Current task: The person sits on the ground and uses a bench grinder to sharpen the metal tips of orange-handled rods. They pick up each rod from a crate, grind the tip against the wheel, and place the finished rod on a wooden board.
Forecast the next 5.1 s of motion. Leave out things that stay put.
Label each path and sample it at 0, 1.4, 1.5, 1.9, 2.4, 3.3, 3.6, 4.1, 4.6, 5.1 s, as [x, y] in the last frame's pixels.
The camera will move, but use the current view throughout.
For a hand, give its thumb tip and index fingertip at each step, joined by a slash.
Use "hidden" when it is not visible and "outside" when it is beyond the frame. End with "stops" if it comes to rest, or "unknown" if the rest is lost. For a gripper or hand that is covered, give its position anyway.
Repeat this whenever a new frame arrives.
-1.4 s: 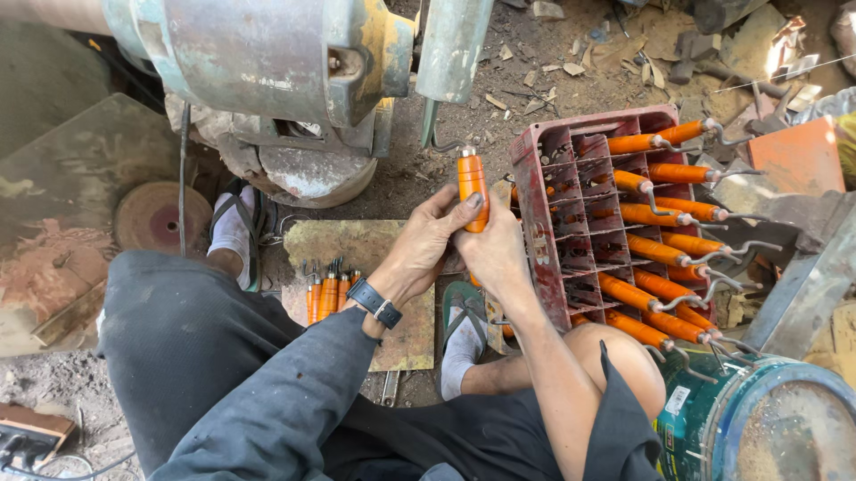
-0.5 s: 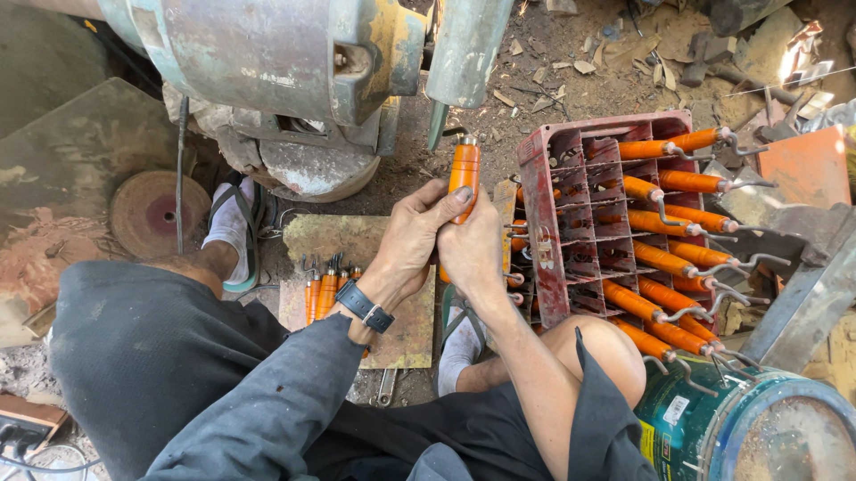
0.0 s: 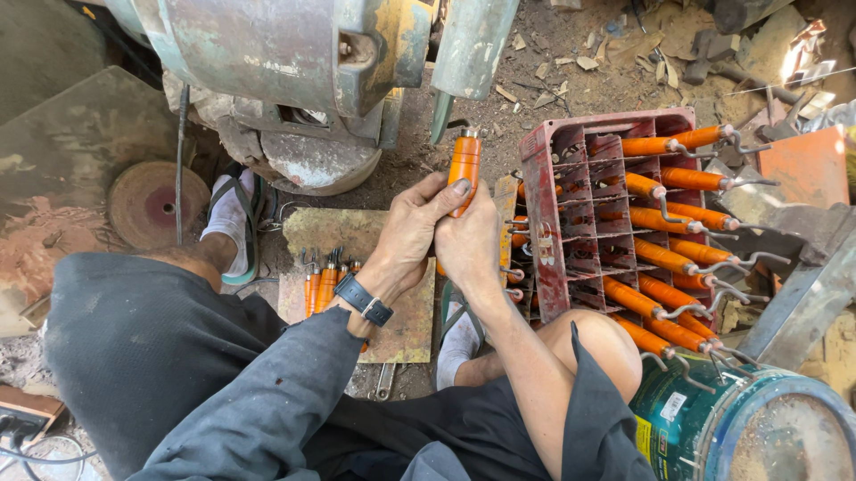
orange-handled rod with bent metal tip: [461, 188] [460, 192] [460, 194] [457, 197] [474, 217] [403, 217] [396, 211] [391, 205] stops
left hand: [463, 185]/[471, 184] [460, 190]/[471, 190] [460, 193]/[469, 192] [456, 195]/[466, 194] [484, 217]/[486, 209] [426, 188]/[423, 176] [417, 180]/[418, 164] [411, 179]/[410, 167] stops
right hand: [445, 195]/[455, 191] [448, 199]/[457, 195] [446, 202]/[456, 196] [443, 209]/[456, 201] [461, 228]/[459, 213] [374, 251]/[374, 236] [371, 249]/[369, 235] [358, 234]/[363, 232] [356, 230]/[359, 221] [358, 219]/[361, 208]

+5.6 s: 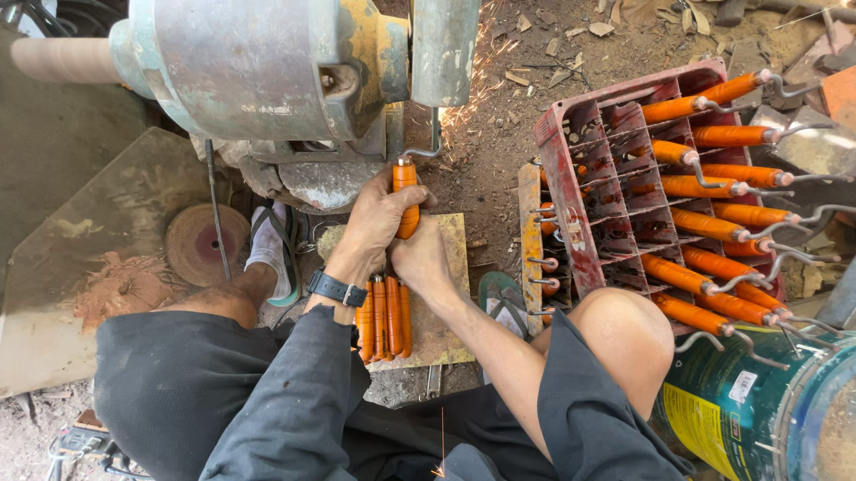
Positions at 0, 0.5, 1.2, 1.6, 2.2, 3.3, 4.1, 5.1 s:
orange-handled rod with bent metal tip: [407, 216] [418, 212] [437, 210] [441, 226] [442, 236] [396, 221] [444, 261] [413, 330]
left hand: [419, 192]/[419, 174] [428, 189]/[426, 174] [443, 191]/[442, 183] [451, 197]/[451, 187] [464, 207]/[451, 192] [418, 195]/[418, 179] [476, 232]/[455, 198] [426, 295]/[411, 280]
right hand: [388, 238]/[386, 227] [394, 231]/[407, 211] [420, 230]/[444, 211] [413, 249]/[413, 247] [418, 252]/[419, 245] [388, 235]/[400, 213] [447, 283]/[425, 246] [447, 308]/[464, 286]

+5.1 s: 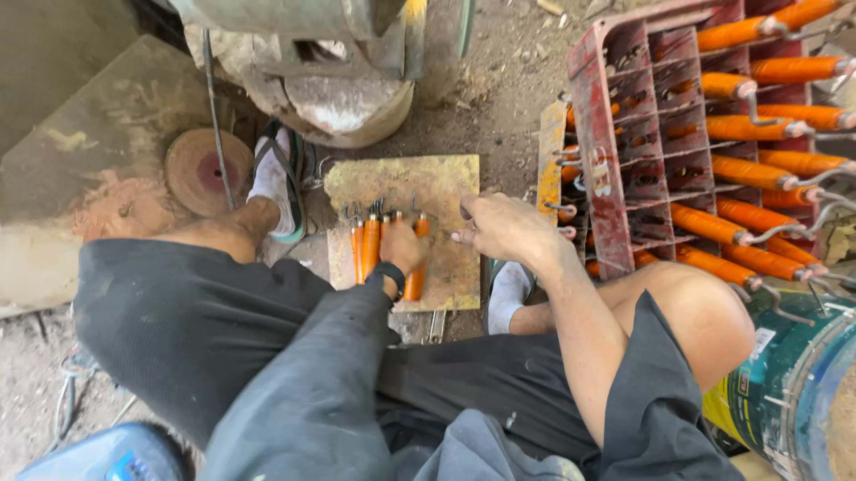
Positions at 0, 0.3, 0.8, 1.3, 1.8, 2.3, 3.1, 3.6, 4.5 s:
orange-handled rod with bent metal tip: [416, 261] [425, 237] [434, 278] stops
orange-handled rod with bent metal tip: [706, 224] [706, 224] [716, 223] [725, 221] [639, 162] [555, 129] [534, 99] [523, 111] [526, 100]
left hand: [429, 233]/[415, 217] [426, 242]/[415, 226] [511, 217]/[504, 206] [635, 213]/[635, 197] [640, 205]/[641, 164] [531, 142]/[548, 143] [546, 94]/[541, 89] [536, 109]/[535, 96] [535, 96]/[527, 87]
right hand: [454, 238]/[473, 218] [454, 232]/[470, 211] [701, 193]/[707, 188] [757, 234]/[744, 223] [720, 131]/[738, 49] [558, 111]/[539, 93] [521, 120]/[515, 95] [516, 130]/[508, 111] [511, 117]/[507, 99]

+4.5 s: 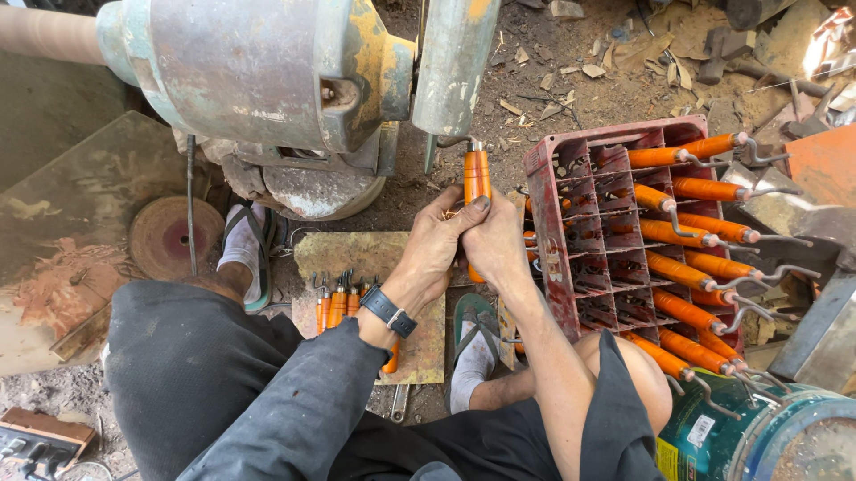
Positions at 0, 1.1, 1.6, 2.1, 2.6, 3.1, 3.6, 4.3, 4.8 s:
orange-handled rod with bent metal tip: [477, 200] [478, 205] [479, 202] [478, 210] [477, 211] [477, 224] [452, 238] [445, 218] [446, 219]
left hand: [482, 201]/[479, 188] [484, 207]/[487, 193] [483, 202]/[483, 190] [484, 213]/[484, 200] [483, 213]/[484, 202] [480, 219]/[484, 212] [463, 223]/[454, 208] [459, 212]/[461, 201] [458, 211]/[462, 201]
right hand: [464, 215]/[461, 198] [466, 223]/[462, 208] [467, 219]/[462, 204] [465, 225]/[461, 212] [466, 228]/[461, 213] [461, 243]/[459, 228] [430, 250]/[432, 239] [428, 230]/[429, 221] [428, 229]/[429, 226]

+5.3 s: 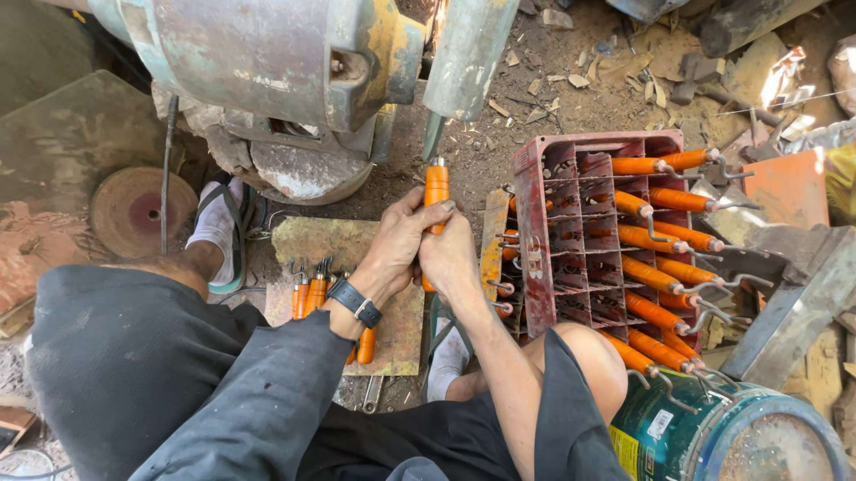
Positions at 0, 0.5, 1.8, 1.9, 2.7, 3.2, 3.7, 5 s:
orange-handled rod with bent metal tip: [435, 214] [434, 213] [461, 211] [461, 211] [460, 198] [456, 205] [456, 201] [428, 252]
left hand: [446, 208]/[450, 197] [447, 203]/[449, 195] [468, 207]/[476, 199] [468, 205]/[476, 197] [467, 195]/[475, 188] [462, 201]/[472, 194] [461, 195]/[472, 189] [434, 212]/[442, 211]
right hand: [420, 220]/[420, 215] [418, 221]/[417, 217] [451, 221]/[463, 212] [449, 221]/[461, 213] [446, 206]/[458, 203] [441, 212]/[456, 212] [442, 207]/[456, 208] [408, 276]/[406, 267]

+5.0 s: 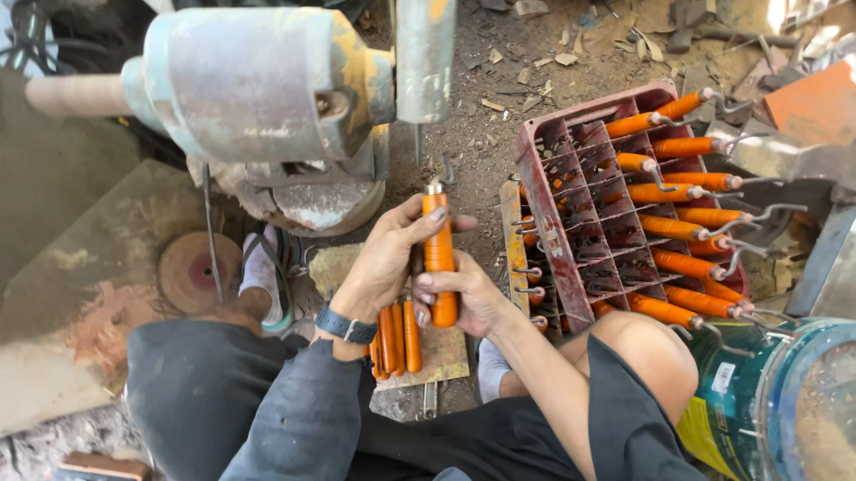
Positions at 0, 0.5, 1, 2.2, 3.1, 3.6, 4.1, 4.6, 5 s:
orange-handled rod with bent metal tip: [439, 251] [414, 236] [396, 224] [397, 221] [409, 220] [400, 221] [394, 223] [405, 226] [418, 230]
left hand: [435, 212]/[445, 211] [423, 198]/[424, 198] [408, 196]/[410, 192] [410, 200]/[407, 182] [421, 203]/[425, 193] [414, 203]/[411, 189] [413, 211]/[403, 193] [422, 213]/[409, 197] [437, 216]/[418, 206]
right hand: [423, 277]/[422, 270] [395, 273]/[393, 257] [367, 251]/[372, 247] [372, 238]/[387, 219] [394, 237]/[416, 220] [379, 241]/[399, 219] [372, 243]/[371, 241] [390, 267]/[402, 269] [410, 273]/[421, 278]

